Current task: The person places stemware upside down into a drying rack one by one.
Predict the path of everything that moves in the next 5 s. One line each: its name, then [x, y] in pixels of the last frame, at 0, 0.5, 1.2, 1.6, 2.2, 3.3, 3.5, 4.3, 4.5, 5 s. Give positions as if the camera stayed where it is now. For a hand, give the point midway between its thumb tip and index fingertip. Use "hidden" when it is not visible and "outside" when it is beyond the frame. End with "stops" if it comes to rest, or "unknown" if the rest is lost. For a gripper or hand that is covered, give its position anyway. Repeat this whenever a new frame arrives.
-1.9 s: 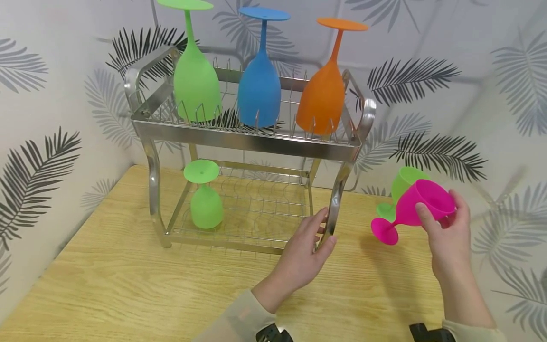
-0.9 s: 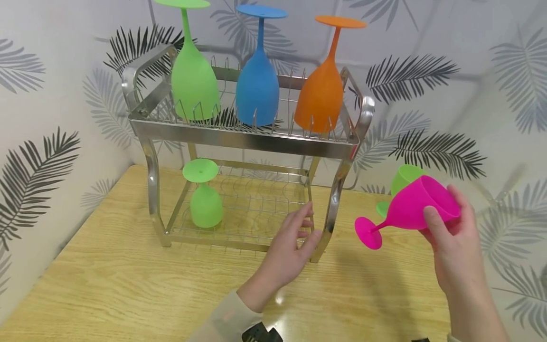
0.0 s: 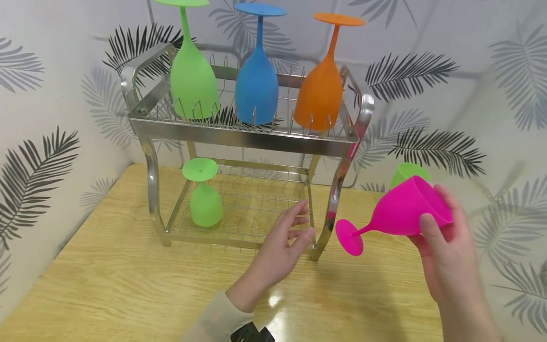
pink plastic goblet: [396, 213] [375, 215] [350, 210] [340, 205] [335, 205] [329, 204] [328, 205] [309, 203] [302, 205] [292, 209]
left hand: [309, 211] [297, 209] [289, 208] [286, 208] [286, 207] [281, 206] [279, 205] [263, 202] [258, 201] [252, 202]
right hand: [417, 196] [398, 197] [375, 193] [367, 189] [362, 189] [354, 189] [355, 189] [357, 193] [354, 196] [333, 201]

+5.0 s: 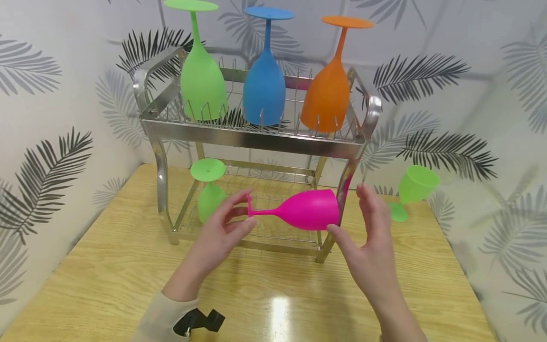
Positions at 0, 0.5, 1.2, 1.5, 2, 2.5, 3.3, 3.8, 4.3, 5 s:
pink plastic goblet: [298, 210] [290, 214] [282, 215] [279, 216] [277, 217] [275, 218] [274, 218] [272, 212] [269, 204] [262, 203]
left hand: [258, 203] [255, 203] [251, 204] [251, 204] [251, 204] [250, 205] [248, 203] [241, 202] [233, 205] [214, 204]
right hand: [339, 203] [307, 206] [282, 212] [277, 214] [273, 215] [274, 215] [274, 214] [273, 209] [270, 202] [263, 200]

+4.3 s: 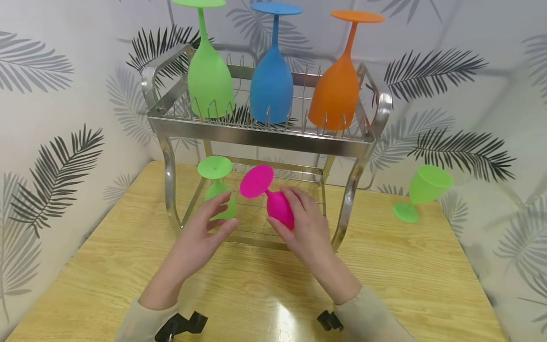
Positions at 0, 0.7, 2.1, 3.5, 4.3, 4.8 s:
pink plastic goblet: [275, 202] [269, 202] [261, 201] stops
left hand: [239, 203] [220, 202] [182, 194] stops
right hand: [276, 201] [269, 198] [261, 197] stops

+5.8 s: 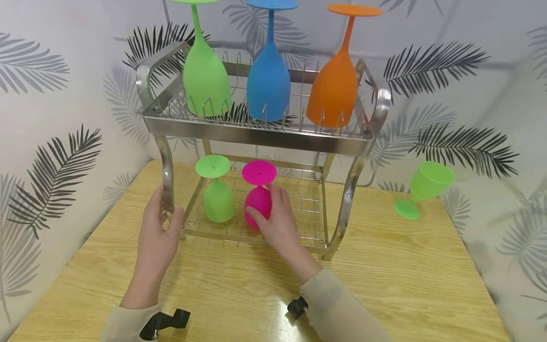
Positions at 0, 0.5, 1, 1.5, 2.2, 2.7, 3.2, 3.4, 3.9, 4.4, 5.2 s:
left hand: [182, 192] [182, 193] [187, 190] [206, 194] [230, 199] [252, 200] [276, 203] [284, 203] [301, 205] [313, 206] [328, 207]
right hand: [260, 192] [263, 194] [271, 197] [279, 202] [295, 214] [312, 220] [334, 220] [343, 221] [362, 214] [379, 210] [409, 199]

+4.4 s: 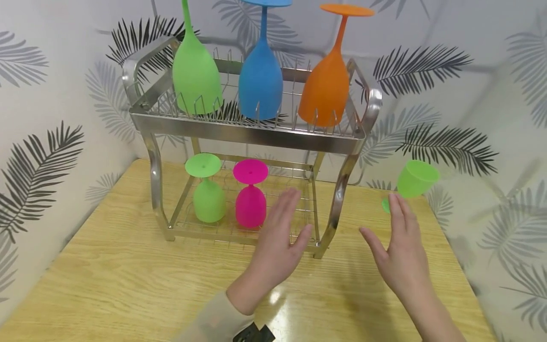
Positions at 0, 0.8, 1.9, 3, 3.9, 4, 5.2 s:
left hand: [305, 205] [319, 206] [331, 210] [335, 213] stops
right hand: [369, 208] [397, 197] [414, 180] [417, 174] stops

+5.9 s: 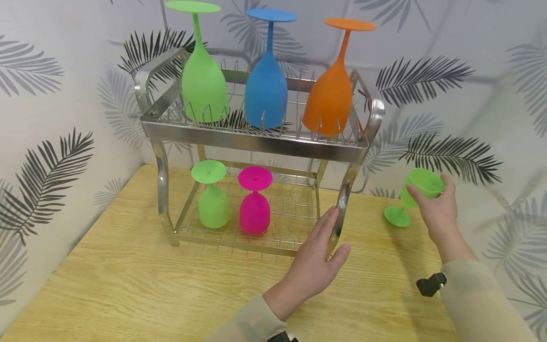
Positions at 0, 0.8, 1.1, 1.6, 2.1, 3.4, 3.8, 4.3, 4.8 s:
green plastic goblet: [413, 195] [406, 194] [405, 195] [403, 196] [400, 200] [397, 215] [392, 219] [384, 222] [368, 220]
right hand: [418, 178] [413, 177] [412, 177] [413, 179] [413, 183] [415, 196] [413, 200] [405, 199] [393, 199]

